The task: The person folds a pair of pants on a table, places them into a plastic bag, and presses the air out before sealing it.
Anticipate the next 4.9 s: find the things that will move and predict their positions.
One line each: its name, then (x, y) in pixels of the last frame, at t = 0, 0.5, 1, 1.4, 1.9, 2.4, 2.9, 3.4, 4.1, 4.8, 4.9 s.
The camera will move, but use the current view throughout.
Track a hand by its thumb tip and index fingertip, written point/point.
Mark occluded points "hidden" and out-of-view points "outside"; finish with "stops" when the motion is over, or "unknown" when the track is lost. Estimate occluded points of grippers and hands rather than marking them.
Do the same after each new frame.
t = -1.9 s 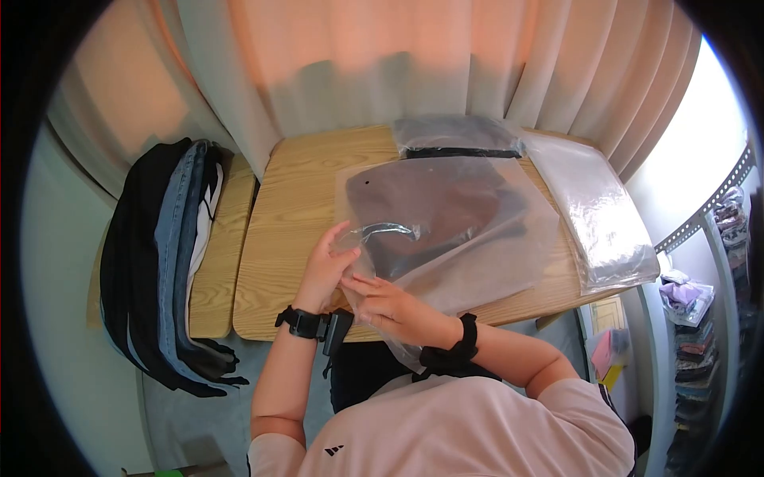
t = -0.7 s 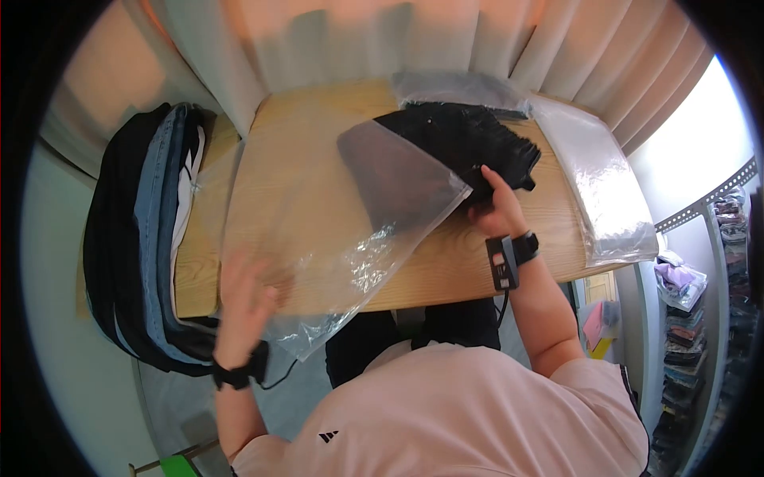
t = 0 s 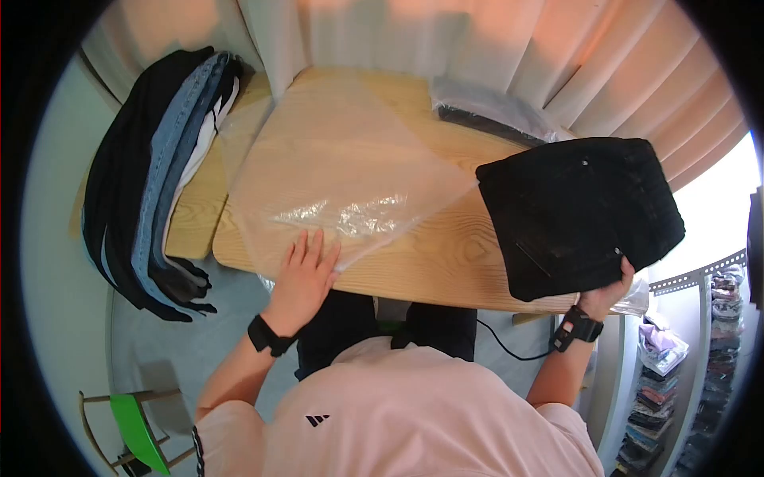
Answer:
folded black jeans: (579, 215) (559, 264) (518, 275) (515, 276) (511, 276) (506, 275) (503, 275) (424, 275) (370, 279) stops
clear plastic zip bag: (340, 179) (335, 196) (334, 194) (336, 189) (338, 190) (340, 192) (340, 190) (313, 161) (339, 139) (343, 137) (352, 138)
left hand: (332, 276)/(336, 246) (321, 307)/(319, 283) (323, 292)/(316, 291) (321, 285)/(311, 284) (315, 284)/(312, 283) (313, 292)/(331, 281) (308, 273)/(333, 253) (311, 241)/(333, 188) (281, 234)/(299, 176) (302, 168)/(356, 126) (310, 194)/(369, 158)
right hand: (626, 260)/(617, 236) (617, 306)/(601, 285) (583, 306)/(566, 280) (579, 306)/(563, 278) (570, 304)/(561, 278) (569, 301)/(556, 276) (566, 300)/(552, 276) (498, 268)/(468, 258) (421, 249)/(401, 254) (415, 249)/(400, 253) (414, 250)/(401, 253)

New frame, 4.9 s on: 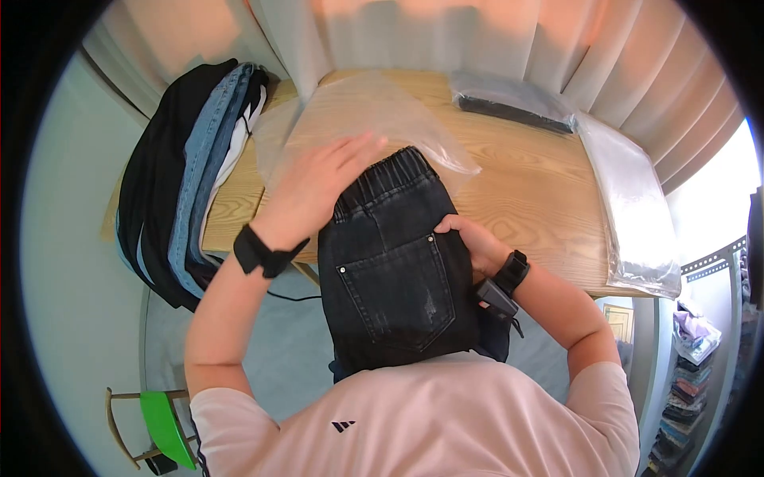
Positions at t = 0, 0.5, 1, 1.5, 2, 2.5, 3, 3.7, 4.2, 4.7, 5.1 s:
folded black jeans: (394, 262) (374, 233) (369, 215) (342, 183) (375, 157) (363, 152) (352, 147) (326, 137) (303, 127) (312, 127) (303, 129)
clear plastic zip bag: (368, 123) (347, 136) (345, 146) (330, 151) (360, 157) (369, 167) (368, 174) (354, 164) (334, 172) (338, 177) (335, 179)
left hand: (335, 175)/(384, 138) (293, 257)/(293, 228) (295, 258)/(297, 228) (279, 275)/(278, 247) (338, 275)/(342, 246) (346, 279)/(354, 246) (341, 294)/(356, 265) (350, 292)/(365, 269) (324, 317)/(340, 304) (293, 316)/(306, 298) (292, 317)/(302, 300)
right hand: (438, 229)/(426, 233) (429, 182)/(416, 188) (429, 178)/(417, 183) (389, 143)/(382, 144) (436, 140)/(436, 135) (414, 154)/(418, 149) (392, 162)/(382, 164) (340, 153)/(331, 165) (314, 132)/(311, 145) (367, 95)/(357, 105) (365, 117)/(375, 120)

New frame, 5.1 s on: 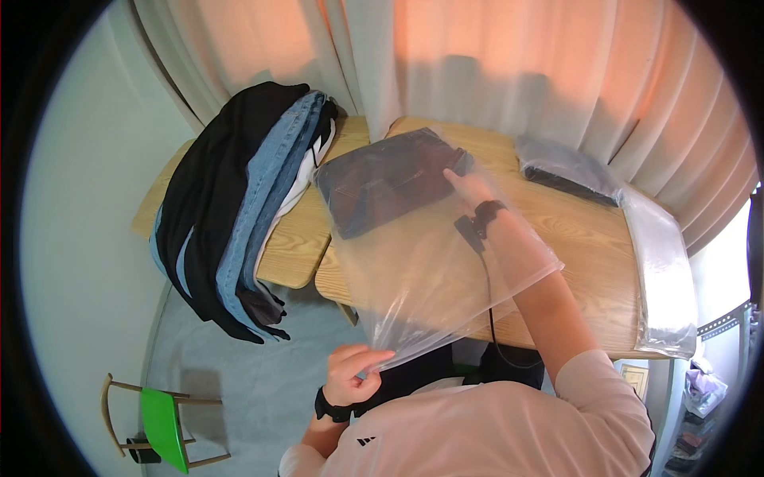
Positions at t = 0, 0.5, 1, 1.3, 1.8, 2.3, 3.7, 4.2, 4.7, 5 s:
folded black jeans: (389, 180) (388, 180) (392, 179) (390, 174) (401, 185) (426, 201) (448, 248) (449, 250) (445, 245) (445, 242)
clear plastic zip bag: (427, 241) (429, 240) (425, 239) (425, 235) (421, 255) (447, 272) (458, 286) (451, 260) (447, 237) (448, 241)
left hand: (372, 369)/(390, 355) (380, 367)/(401, 352) (376, 373)/(397, 358) (370, 368)/(395, 355) (334, 356)/(332, 326) (369, 326)/(369, 340) (380, 332)/(393, 322) (337, 276)/(359, 301) (345, 236)/(349, 243) (343, 241)/(348, 250)
right hand: (446, 177)/(452, 180) (442, 179)/(460, 165) (392, 225)/(394, 186) (387, 211)/(399, 175) (554, 237)/(547, 250) (571, 291)/(565, 306) (551, 294)/(533, 284) (554, 253)/(544, 271) (544, 199)/(537, 209) (543, 212)/(532, 222)

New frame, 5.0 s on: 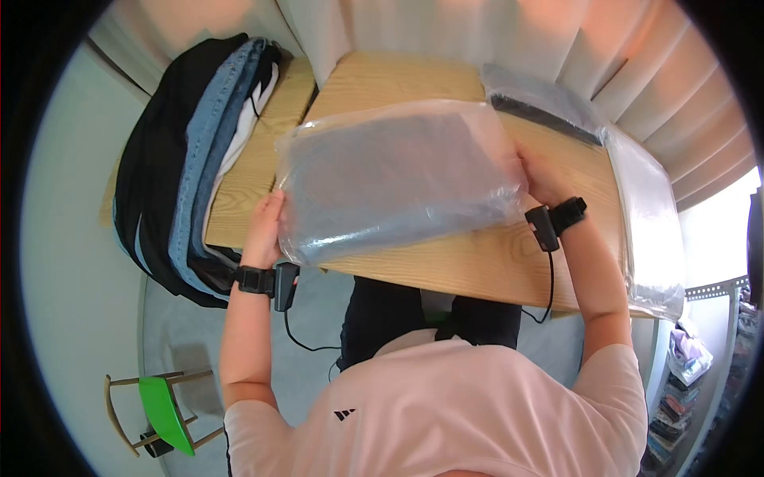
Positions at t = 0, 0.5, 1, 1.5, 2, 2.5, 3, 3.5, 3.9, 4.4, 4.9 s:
folded black jeans: (396, 181) (394, 182) (438, 217) stops
clear plastic zip bag: (400, 179) (398, 183) (442, 215) (447, 221) (442, 214) (442, 214) (442, 214) (442, 214) (442, 214) (442, 214) (451, 208)
left hand: (278, 193)/(286, 201) (272, 250)/(284, 258) (322, 246)/(331, 260) (317, 248)/(323, 256) (408, 265)/(431, 214) (412, 268)/(428, 223) (411, 268)/(428, 222) (378, 271)/(397, 227) (382, 260)/(399, 225) (362, 239)/(376, 215) (543, 103)/(533, 103)
right hand: (513, 144)/(500, 156) (530, 189)/(520, 198) (570, 237)/(556, 247) (466, 253)/(470, 221) (493, 231)/(499, 194) (490, 232)/(492, 199) (489, 233)/(494, 197) (429, 253)/(431, 217) (424, 243)/(429, 211) (525, 250)/(533, 213) (554, 149)/(544, 162)

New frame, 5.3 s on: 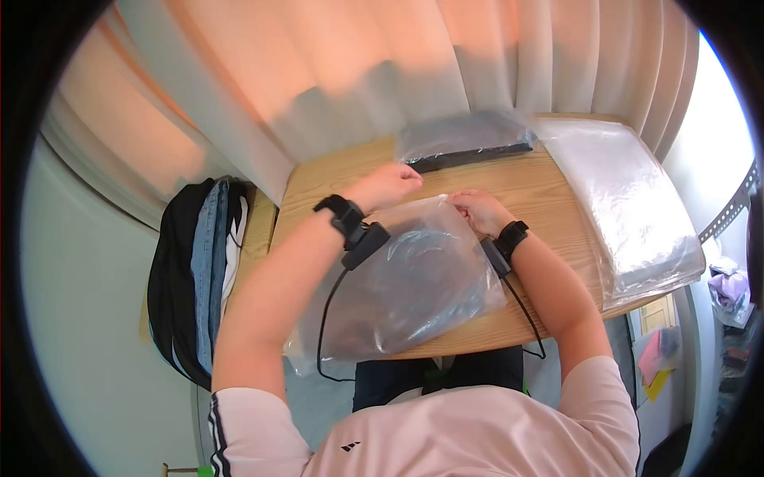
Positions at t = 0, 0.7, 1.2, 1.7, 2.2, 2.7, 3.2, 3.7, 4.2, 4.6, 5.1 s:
folded black jeans: (394, 286) (394, 286) (394, 286) (394, 286) (394, 286) (394, 286) (388, 283) (368, 290) (347, 246) (361, 261) (395, 295)
clear plastic zip bag: (396, 280) (409, 277) (397, 279) (386, 286) (384, 283) (363, 290) (370, 287) (347, 294) (339, 249) (352, 264) (394, 297)
left hand: (421, 184)/(421, 185) (443, 191)/(440, 196) (369, 214)/(364, 219) (286, 262)/(285, 265) (269, 267)/(274, 267) (321, 371)/(323, 351) (319, 359)/(320, 328) (272, 347)/(276, 312) (284, 300)/(274, 272) (272, 302)/(275, 282) (311, 307)/(305, 281)
right hand: (449, 197)/(450, 202) (447, 190)/(449, 194) (445, 192)/(449, 198) (450, 187)/(453, 192) (456, 183)/(459, 190) (489, 202)/(488, 204) (474, 307)/(436, 276) (477, 326)/(449, 262) (423, 256)/(418, 218) (450, 243)/(450, 232) (485, 264)/(491, 235)

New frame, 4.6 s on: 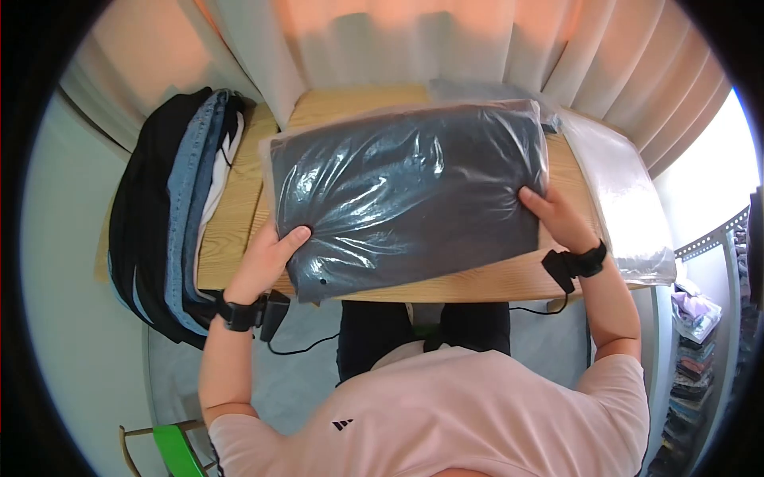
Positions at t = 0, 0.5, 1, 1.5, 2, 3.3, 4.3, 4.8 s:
folded black jeans: (406, 194) (435, 237) (433, 234) (433, 234) (433, 234) (448, 232) (501, 89) (497, 87)
clear plastic zip bag: (406, 194) (439, 238) (434, 236) (434, 236) (434, 236) (449, 235) (500, 92) (497, 92)
left hand: (304, 225)/(302, 203) (348, 237)/(337, 207) (396, 288)/(409, 249) (399, 285)/(412, 247) (372, 320)/(382, 263) (373, 265)/(359, 244) (447, 84)/(437, 72) (440, 79)/(425, 73)
right hand: (519, 192)/(508, 184) (534, 221)/(538, 197) (489, 275)/(469, 247) unknown

